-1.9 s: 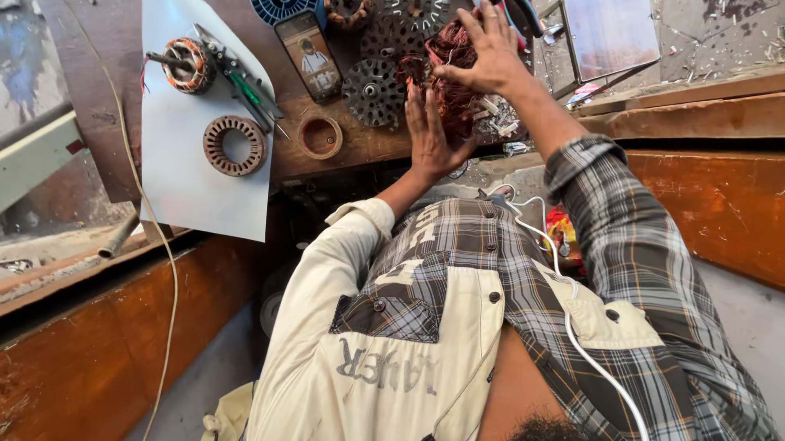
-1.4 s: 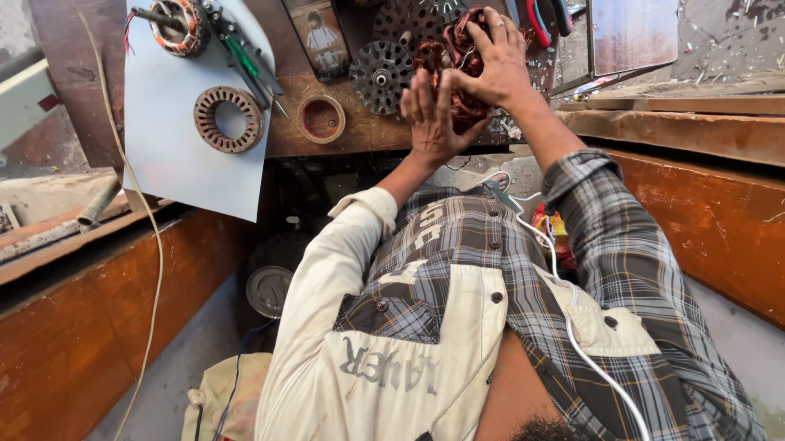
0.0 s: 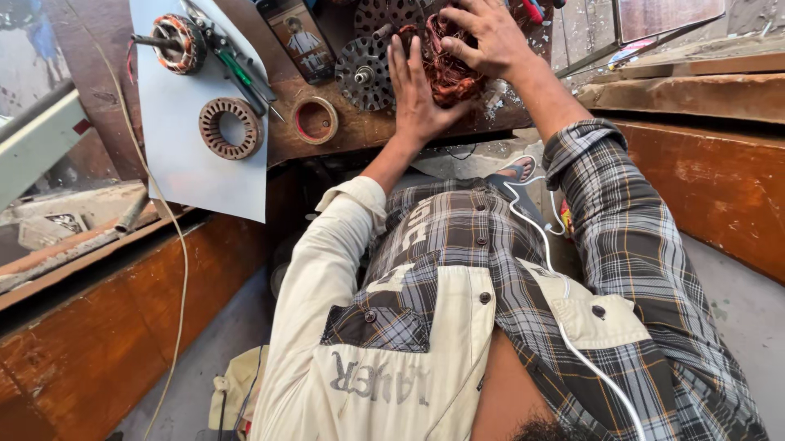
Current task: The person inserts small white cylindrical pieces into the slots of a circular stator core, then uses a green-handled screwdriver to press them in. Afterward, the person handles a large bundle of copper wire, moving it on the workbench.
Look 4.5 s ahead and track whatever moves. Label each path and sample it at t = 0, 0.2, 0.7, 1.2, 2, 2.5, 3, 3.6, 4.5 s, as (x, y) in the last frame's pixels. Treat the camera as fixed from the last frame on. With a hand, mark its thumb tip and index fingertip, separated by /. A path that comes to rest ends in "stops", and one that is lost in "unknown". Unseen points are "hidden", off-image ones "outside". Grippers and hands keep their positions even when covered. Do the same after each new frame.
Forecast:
tangled copper wire bundle: (450, 61) (452, 62) (457, 62) (452, 61) (471, 61) (469, 75) (467, 75) (472, 76) (485, 47)
left hand: (476, 103)/(417, 42) (472, 99)/(412, 30) (469, 106)/(429, 39) (466, 101)/(434, 29) (455, 131)/(446, 26) (437, 108)/(495, 28) (446, 94)/(485, 26) (464, 86)/(469, 52) (481, 99)/(452, 25)
right hand: (444, 40)/(447, 8) (447, 41)/(448, 16) (464, 24)/(459, 2) (444, 44)/(444, 18) (466, 144)/(510, 66) (443, 121)/(488, 61) (442, 109)/(491, 51) (462, 76)/(481, 42) (487, 69)/(511, 14)

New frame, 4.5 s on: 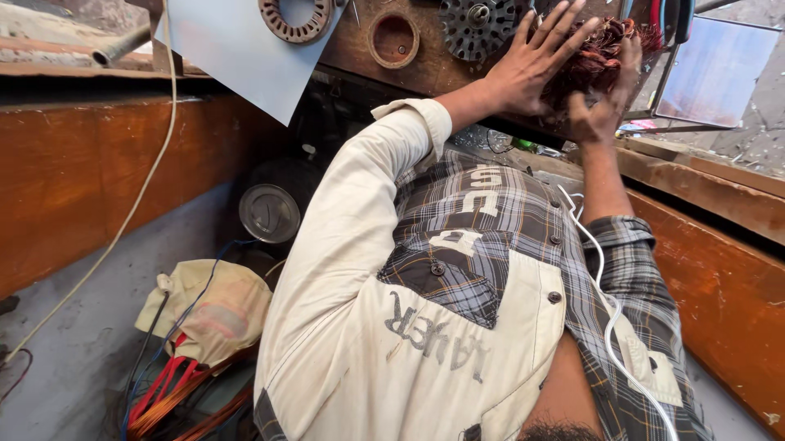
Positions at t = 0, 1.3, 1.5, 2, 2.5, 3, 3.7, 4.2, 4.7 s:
tangled copper wire bundle: (591, 61) (583, 60) (586, 54) (583, 55) (554, 59) (544, 94) (551, 97) (558, 51) (556, 55)
left hand: (553, 109)/(588, 23) (556, 108)/(579, 31) (560, 105)/(574, 19) (559, 106)/(573, 22) (524, 118)/(501, 55) (533, 136)/(513, 61) (541, 142)/(530, 58) (525, 103)/(531, 10) (525, 103)/(549, 12)
right hand: (574, 83)/(628, 41) (607, 64)/(625, 43) (604, 56)/(640, 4) (613, 48)/(615, 9) outside (517, 49)/(525, 5) (539, 65)/(558, 39) (645, 11)/outside (590, 36)/(580, 11)

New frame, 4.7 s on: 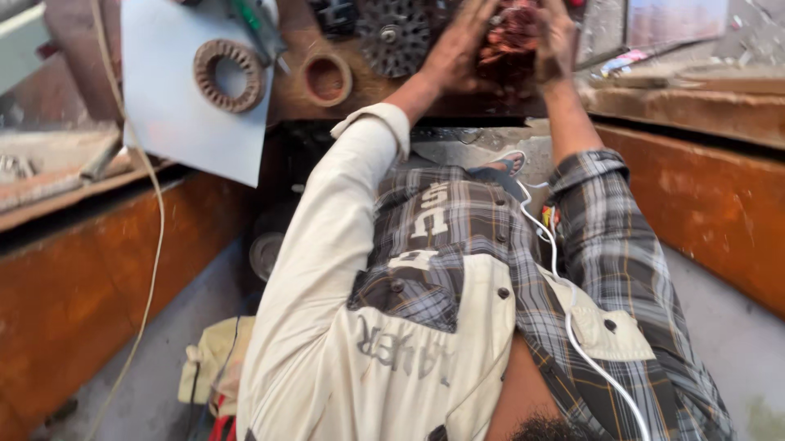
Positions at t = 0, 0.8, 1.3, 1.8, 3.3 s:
tangled copper wire bundle: (513, 39) (528, 30) (549, 44) (579, 29) (491, 42)
left hand: (496, 91)/outside (519, 83)/outside (542, 70)/outside (582, 47)/outside (458, 13)/(500, 19)
right hand: (539, 14)/outside (589, 1)/outside (593, 6)/outside (587, 2)/outside (495, 112)/(553, 77)

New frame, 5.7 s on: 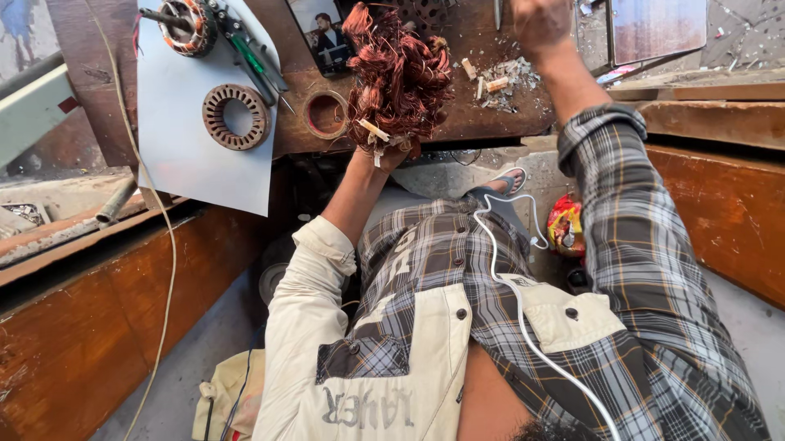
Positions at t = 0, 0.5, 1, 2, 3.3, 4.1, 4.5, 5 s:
tangled copper wire bundle: (396, 83) (396, 90) (391, 95) (382, 98) (383, 109) (388, 102) (397, 107) (401, 104)
pile of white insulation scraps: (503, 81) (503, 81) (503, 81) (503, 81) (503, 81) (530, 77) (518, 80) (502, 84)
left hand: (375, 91)/(413, 89) (390, 101)/(412, 96) (385, 115)/(407, 110) (376, 114)/(402, 107) (360, 128)/(400, 109) (363, 126)/(404, 110) (365, 117)/(415, 102) (373, 113)/(417, 102)

